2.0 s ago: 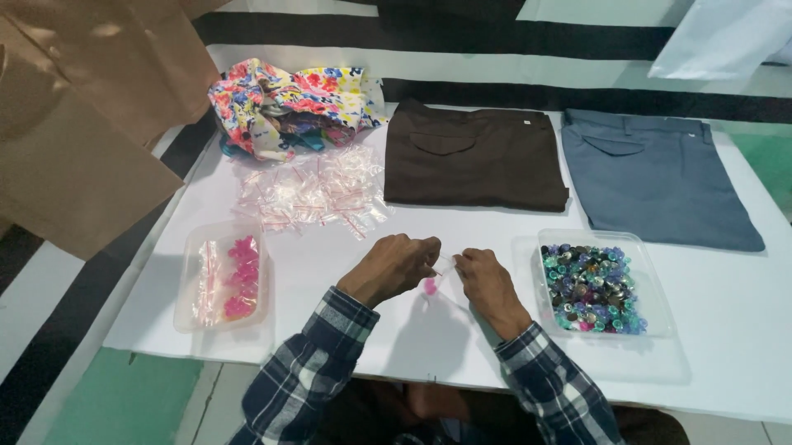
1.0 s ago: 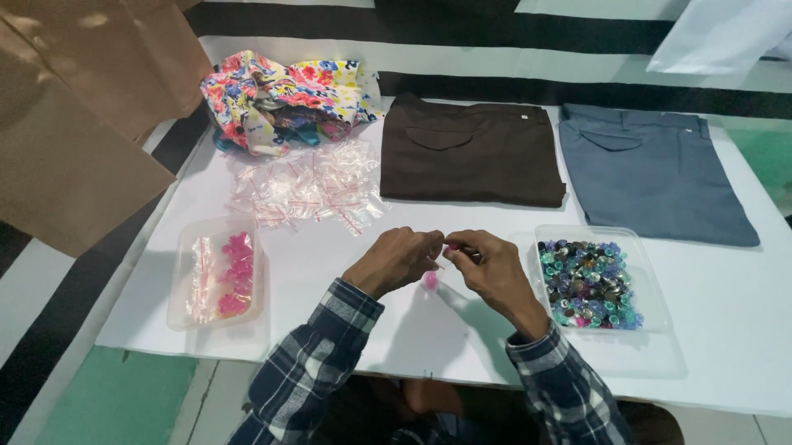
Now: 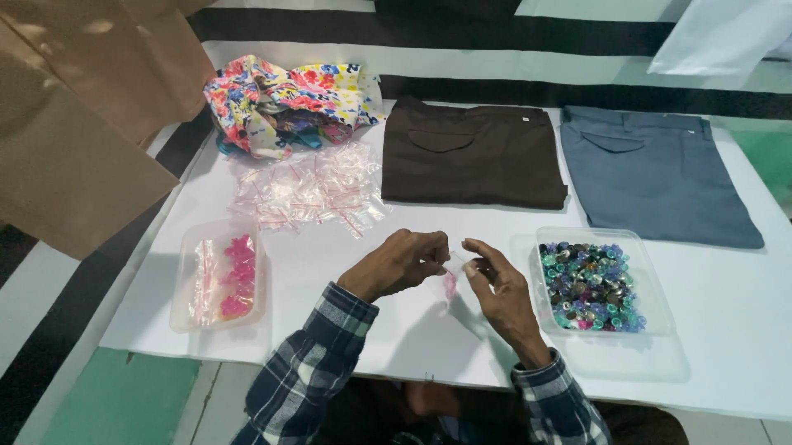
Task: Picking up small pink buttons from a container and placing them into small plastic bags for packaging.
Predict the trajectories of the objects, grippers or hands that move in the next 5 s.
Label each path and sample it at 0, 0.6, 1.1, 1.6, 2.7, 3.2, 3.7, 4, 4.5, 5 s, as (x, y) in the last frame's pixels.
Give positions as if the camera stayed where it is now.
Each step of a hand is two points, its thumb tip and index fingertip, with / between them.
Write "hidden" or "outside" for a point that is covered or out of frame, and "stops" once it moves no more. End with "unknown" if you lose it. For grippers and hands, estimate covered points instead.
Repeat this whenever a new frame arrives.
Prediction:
small clear zip bag of pink buttons: (450, 279) (467, 277) (454, 288) (420, 280) (226, 236) (230, 235) (231, 237) (234, 244) stops
left hand: (441, 270)/(443, 262) (457, 265)/(454, 225) (458, 275)/(461, 266) (408, 262)/(410, 262) (192, 228)/(185, 224) (204, 247)/(202, 238) (209, 239)/(210, 237) (203, 241)/(206, 234) (266, 217)/(265, 214) (526, 262)/(535, 252)
right hand: (468, 268)/(466, 240) (469, 268)/(466, 263) (467, 270)/(461, 268) (422, 294)/(419, 269) (224, 250)/(232, 235) (221, 252)/(240, 235) (221, 253)/(239, 224) (221, 256)/(236, 222) (321, 248)/(333, 231) (554, 253)/(554, 239)

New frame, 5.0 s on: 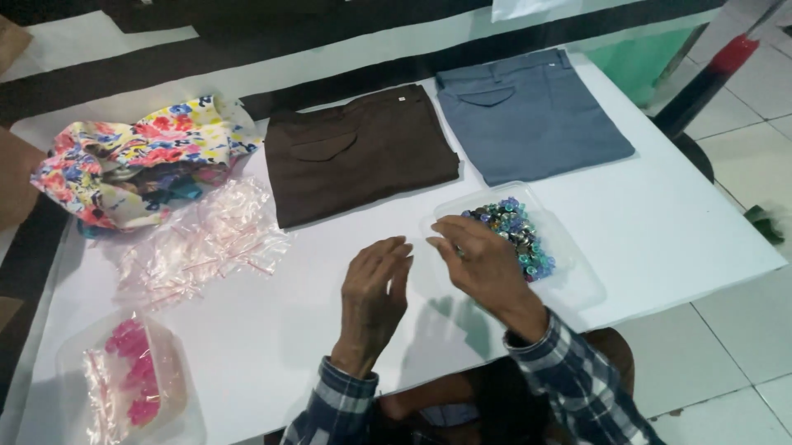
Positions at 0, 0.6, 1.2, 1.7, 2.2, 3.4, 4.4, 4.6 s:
left hand: (408, 259)/(412, 247) (472, 256)/(488, 252) (467, 256)/(482, 248) (465, 259)/(473, 254) (472, 249)/(480, 245) (474, 243)/(482, 226) (483, 238)/(493, 228) (481, 237)/(488, 213)
right hand: (433, 240)/(430, 225) (510, 239)/(497, 230) (506, 260)/(494, 253) (515, 236)/(502, 231) (514, 252)/(510, 247) (507, 257)/(509, 255) (505, 233)/(496, 231) (509, 225)/(501, 217)

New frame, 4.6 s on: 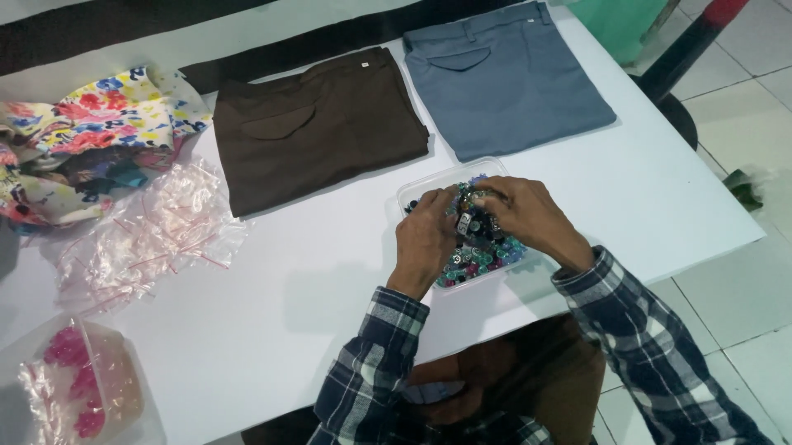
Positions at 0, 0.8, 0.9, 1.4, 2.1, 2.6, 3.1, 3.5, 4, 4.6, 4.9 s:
left hand: (451, 217)/(458, 190) (450, 218)/(458, 204) (451, 218)/(460, 205) (463, 226)/(466, 205) (468, 219)/(478, 208) (442, 225)/(438, 218) (307, 258)/(303, 252) (317, 260)/(310, 250) (315, 268)/(295, 253) (425, 255)/(431, 245) (431, 248)/(441, 237)
right hand: (480, 204)/(472, 195) (487, 232)/(485, 238) (483, 234)/(481, 237) (473, 216)/(463, 210) (478, 213)/(469, 203) (462, 206)/(460, 198) (314, 253)/(317, 248) (317, 256)/(316, 247) (345, 289)/(333, 273) (479, 272)/(457, 280) (469, 255)/(444, 254)

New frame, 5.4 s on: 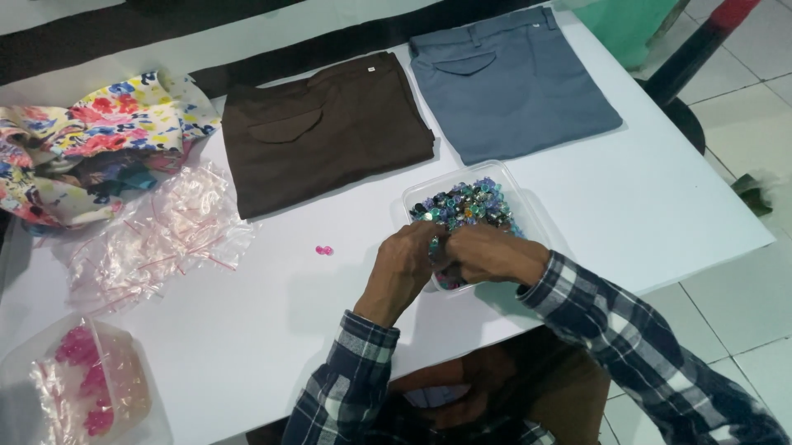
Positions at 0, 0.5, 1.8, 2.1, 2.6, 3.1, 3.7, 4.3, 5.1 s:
left hand: (433, 242)/(452, 236) (427, 241)/(448, 232) (453, 236)/(453, 219) (447, 230)/(450, 217) (447, 230)/(452, 219) (443, 230)/(452, 220) (446, 239)/(455, 222) (451, 236)/(455, 226) (449, 230)/(450, 223)
right hand: (464, 269)/(448, 276) (460, 255)/(473, 253) (460, 224)/(452, 214) (469, 221)/(460, 213) (492, 250)/(486, 244) (475, 229)/(468, 226) (476, 234)/(465, 228) (502, 245)/(491, 242) (479, 263)/(458, 268)

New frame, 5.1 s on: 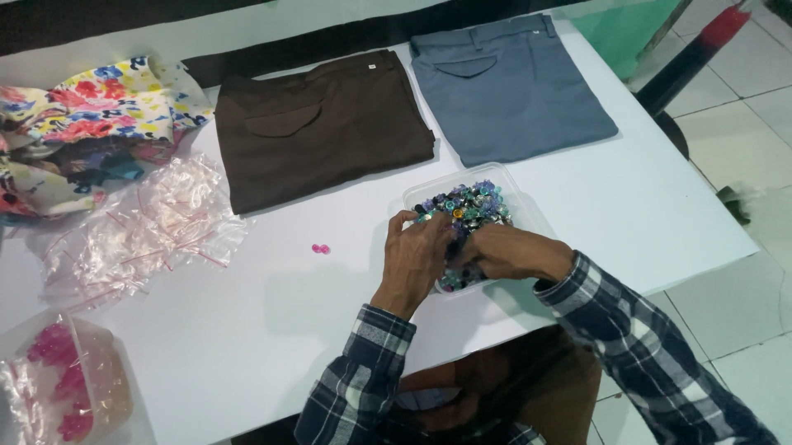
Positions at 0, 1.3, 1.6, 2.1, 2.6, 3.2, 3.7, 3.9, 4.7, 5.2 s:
pair of small pink buttons: hidden (447, 232) (448, 230) (383, 262) (335, 255) (336, 261) (328, 260) stops
left hand: (449, 235)/(450, 228) (445, 241)/(444, 219) (447, 241)/(445, 222) (377, 272)/(367, 264) (322, 264)/(318, 258) (326, 264)/(306, 254) (443, 261)/(446, 262) (442, 253)/(444, 256) (435, 247)/(448, 245) (442, 251)/(447, 253)
right hand: (478, 269)/(457, 274) (455, 242)/(445, 223) (456, 240)/(444, 213) (374, 274)/(362, 264) (326, 262)/(328, 252) (332, 262)/(328, 244) (475, 280)/(457, 298) (483, 268)/(471, 282) (481, 248)/(480, 248) (475, 251)/(472, 249)

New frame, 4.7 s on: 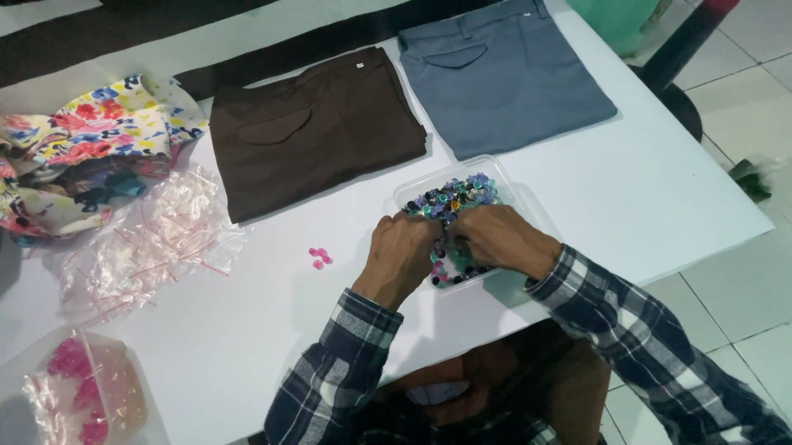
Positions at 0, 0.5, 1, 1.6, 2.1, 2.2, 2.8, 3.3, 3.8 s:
pair of small pink buttons: hidden hidden hidden (460, 230) (455, 231) (454, 229) (443, 218) (451, 219) (388, 255)
left hand: (422, 244)/(435, 242) (427, 249)/(433, 250) (438, 243)/(440, 243) (451, 235)/(461, 228) (450, 237)/(461, 224) (453, 237)/(461, 222) (441, 224)/(444, 205) (452, 232)/(454, 209) (388, 269)/(386, 254)
right hand: (468, 243)/(467, 243) (463, 247)/(460, 244) (474, 237)/(458, 234) (464, 225)/(456, 227) (461, 240)/(451, 224) (461, 244)/(453, 230) (456, 245)/(450, 243) (455, 218)/(448, 219) (397, 255)/(394, 236)

